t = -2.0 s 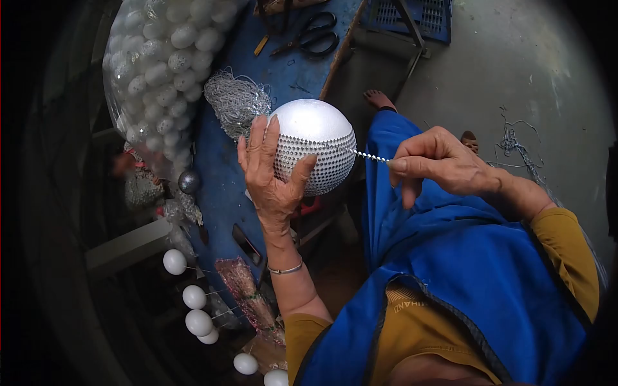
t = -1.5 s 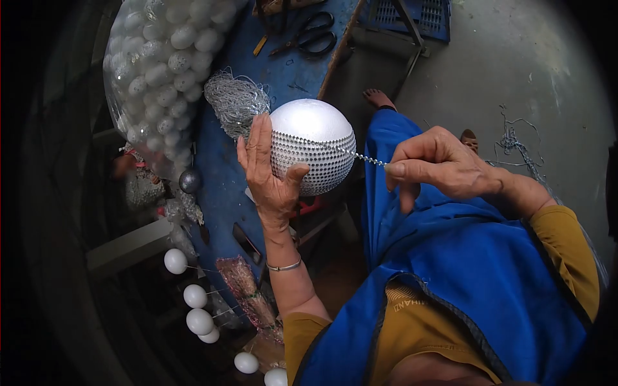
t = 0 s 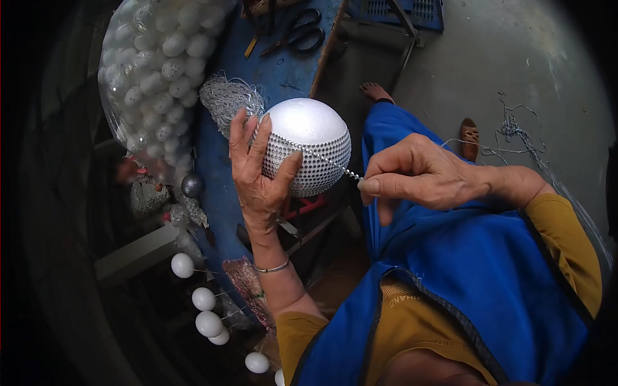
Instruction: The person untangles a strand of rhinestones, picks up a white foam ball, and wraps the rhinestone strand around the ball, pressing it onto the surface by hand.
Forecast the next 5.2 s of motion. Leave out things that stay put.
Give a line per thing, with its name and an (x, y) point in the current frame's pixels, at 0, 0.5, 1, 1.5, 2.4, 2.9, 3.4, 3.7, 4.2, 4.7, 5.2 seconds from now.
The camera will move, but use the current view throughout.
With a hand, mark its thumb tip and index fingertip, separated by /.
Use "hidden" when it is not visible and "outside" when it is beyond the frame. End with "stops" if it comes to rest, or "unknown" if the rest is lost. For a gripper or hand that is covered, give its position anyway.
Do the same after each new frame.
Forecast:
white foam ball with rhinestone rows: (304, 147) (307, 148) (303, 149) (300, 153) (298, 153) (295, 153) (291, 154) (290, 154) (289, 152) stops
silver rhinestone strand: (355, 176) (357, 185) (364, 172) (347, 180) (340, 188) (346, 179) (341, 189) (342, 186) (344, 179) (345, 166) (344, 158)
left hand: (302, 156)/(273, 117) (307, 160)/(271, 121) (299, 156)/(275, 126) (293, 165)/(264, 128) (305, 170)/(260, 128) (292, 169)/(255, 133) (288, 170)/(257, 137) (296, 169)/(253, 131) (286, 168)/(244, 129) (276, 160)/(249, 129) (286, 159)/(257, 127)
right hand: (368, 190)/(373, 206) (368, 199)/(374, 213) (376, 184)/(378, 199) (359, 195)/(365, 206) (350, 203)/(359, 215) (357, 192)/(364, 206) (350, 205)/(359, 216) (355, 200)/(363, 212) (357, 192)/(363, 204) (357, 175)/(364, 190) (356, 165)/(364, 181)

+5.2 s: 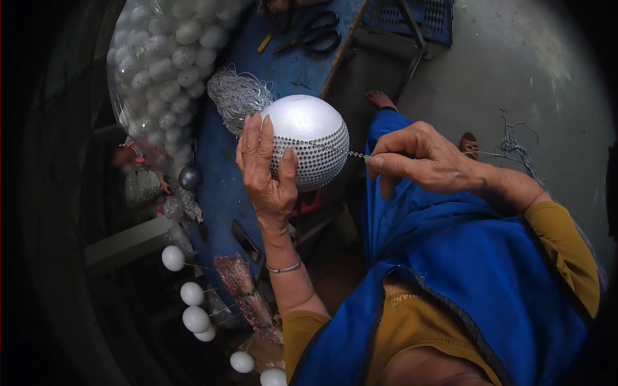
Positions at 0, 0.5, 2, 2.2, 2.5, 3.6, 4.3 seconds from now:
white foam ball with rhinestone rows: (302, 143) (299, 142) (311, 139) (311, 139) (313, 139) (315, 140) (319, 142)
silver rhinestone strand: (359, 155) (361, 151) (375, 152) (371, 150) (369, 146) (364, 157) (366, 163)
left hand: (299, 153)/(272, 119) (301, 157)/(262, 118) (293, 140)/(274, 108) (303, 141)/(277, 107) (298, 137)/(284, 106) (296, 142)/(277, 106) (320, 155)/(287, 108)
right hand: (371, 163)/(375, 179) (375, 159)/(378, 175) (390, 159)/(391, 177) (387, 158)/(389, 178) (385, 156)/(386, 175) (376, 168)/(378, 185) (379, 174)/(381, 190)

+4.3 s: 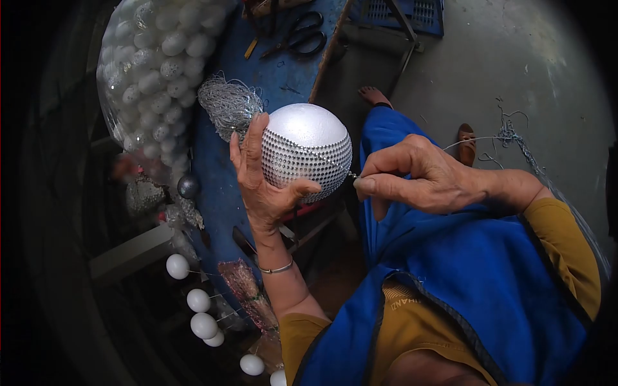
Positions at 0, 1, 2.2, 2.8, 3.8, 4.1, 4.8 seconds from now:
white foam ball with rhinestone rows: (304, 153) (299, 158) (298, 160) (294, 157) (289, 156) stops
silver rhinestone strand: (351, 175) (348, 194) (355, 190) (345, 195) (347, 183) (347, 179) (347, 163)
left hand: (307, 167)/(270, 121) (301, 170)/(265, 126) (286, 166)/(265, 127) (290, 169)/(253, 130) (273, 167)/(252, 133) (287, 168)/(255, 133) (271, 158)/(254, 127)
right hand: (365, 187)/(369, 201) (361, 211)/(366, 222) (368, 205)/(375, 216) (358, 211)/(366, 222) (360, 196)/(365, 208) (359, 193)/(366, 204) (362, 173)/(369, 190)

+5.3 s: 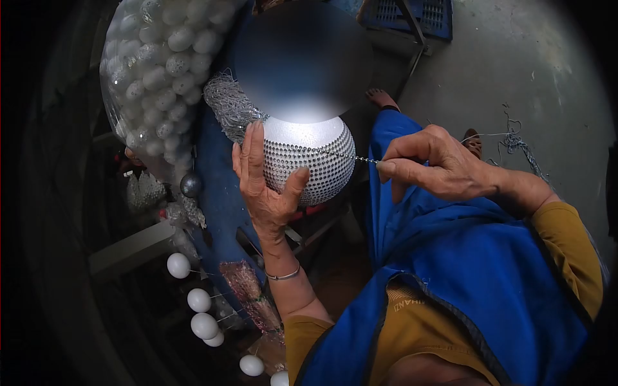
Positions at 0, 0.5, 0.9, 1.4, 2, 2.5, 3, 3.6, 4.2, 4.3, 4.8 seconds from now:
white foam ball with rhinestone rows: (306, 155) (310, 152) (313, 148) (311, 151) (315, 152) (319, 152) (322, 154) (321, 157) (319, 160) stops
silver rhinestone strand: (370, 160) (374, 160) (375, 157) (376, 158) (377, 156) (375, 153) (374, 166) (374, 167) (367, 180) stops
left hand: (299, 166)/(268, 126) (302, 160)/(274, 124) (304, 156)/(280, 123) (309, 156)/(288, 123) (309, 156)/(286, 115) (305, 158)/(288, 116) (307, 153)/(295, 117) (311, 159)/(297, 122) (318, 165)/(295, 123) (313, 163)/(299, 126) (317, 169)/(298, 126)
right hand: (385, 167)/(390, 182) (390, 169)/(393, 184) (392, 164)/(396, 182) (392, 163)/(392, 182) (393, 163)/(394, 179) (389, 159)/(391, 175) (389, 173)/(392, 187) (386, 178)/(388, 192) (381, 193)/(388, 210) (382, 187)/(389, 205) (382, 190)/(384, 203)

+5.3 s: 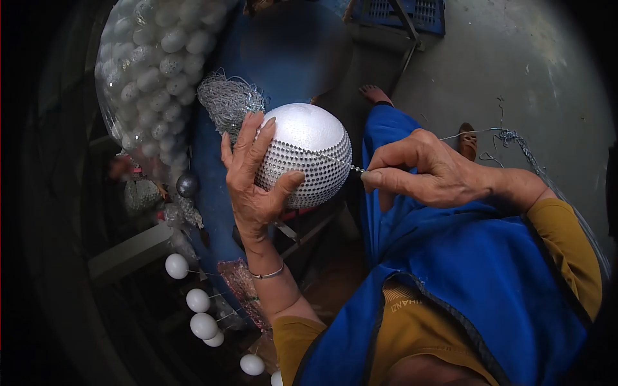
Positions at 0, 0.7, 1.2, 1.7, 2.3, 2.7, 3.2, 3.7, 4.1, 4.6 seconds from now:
white foam ball with rhinestone rows: (303, 155) (303, 155) (304, 152) (300, 155) (296, 152) (297, 147) (296, 145) stops
silver rhinestone strand: (357, 169) (334, 192) (354, 173) (349, 174) (345, 170) (350, 159) (348, 144) (349, 141) (351, 141) (348, 147)
left hand: (286, 159)/(272, 121) (305, 168)/(272, 117) (298, 161)/(276, 123) (302, 170)/(268, 121) (279, 157)/(265, 122) (287, 159)/(259, 120) (271, 154)/(255, 121) (280, 152)/(265, 118) (285, 157)/(262, 114) (291, 146)/(269, 109)
right hand: (370, 179)/(375, 192) (347, 206)/(352, 220) (366, 185)/(371, 199) (360, 183)/(367, 199) (356, 179)/(364, 194) (361, 167)/(371, 183) (360, 150)/(369, 168) (360, 146)/(368, 163) (362, 145)/(369, 163) (361, 154)/(365, 172)

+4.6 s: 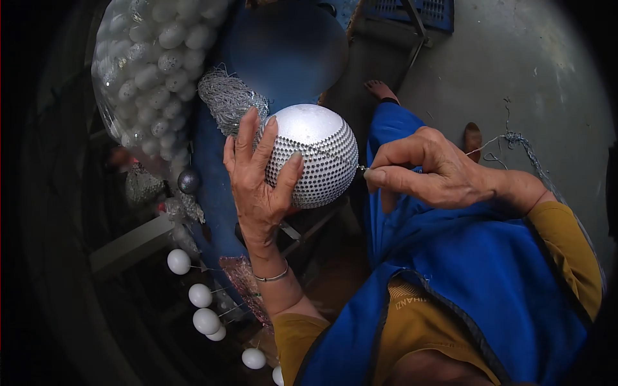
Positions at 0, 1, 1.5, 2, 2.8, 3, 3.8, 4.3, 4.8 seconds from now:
white foam ball with rhinestone rows: (309, 155) (314, 154) (313, 154) (315, 154) (316, 159) (317, 157) (316, 164) (319, 163) (313, 167)
silver rhinestone strand: (362, 168) (364, 170) (361, 153) (362, 151) (364, 175) (353, 182) (366, 181) (353, 198) (353, 197)
left hand: (300, 159)/(277, 120) (302, 155)/(285, 125) (304, 155)/(288, 121) (300, 156)/(291, 116) (294, 161)/(290, 124) (307, 155)/(290, 115) (326, 175)/(292, 124) (319, 165)/(292, 124) (308, 174)/(290, 136)
right hand: (376, 178)/(378, 193) (377, 181)/(381, 195) (373, 162)/(379, 178) (373, 158)/(379, 174) (376, 188)/(380, 197) (370, 193)/(369, 203) (377, 195)/(383, 210) (365, 212)/(368, 219) (364, 208)/(376, 223)

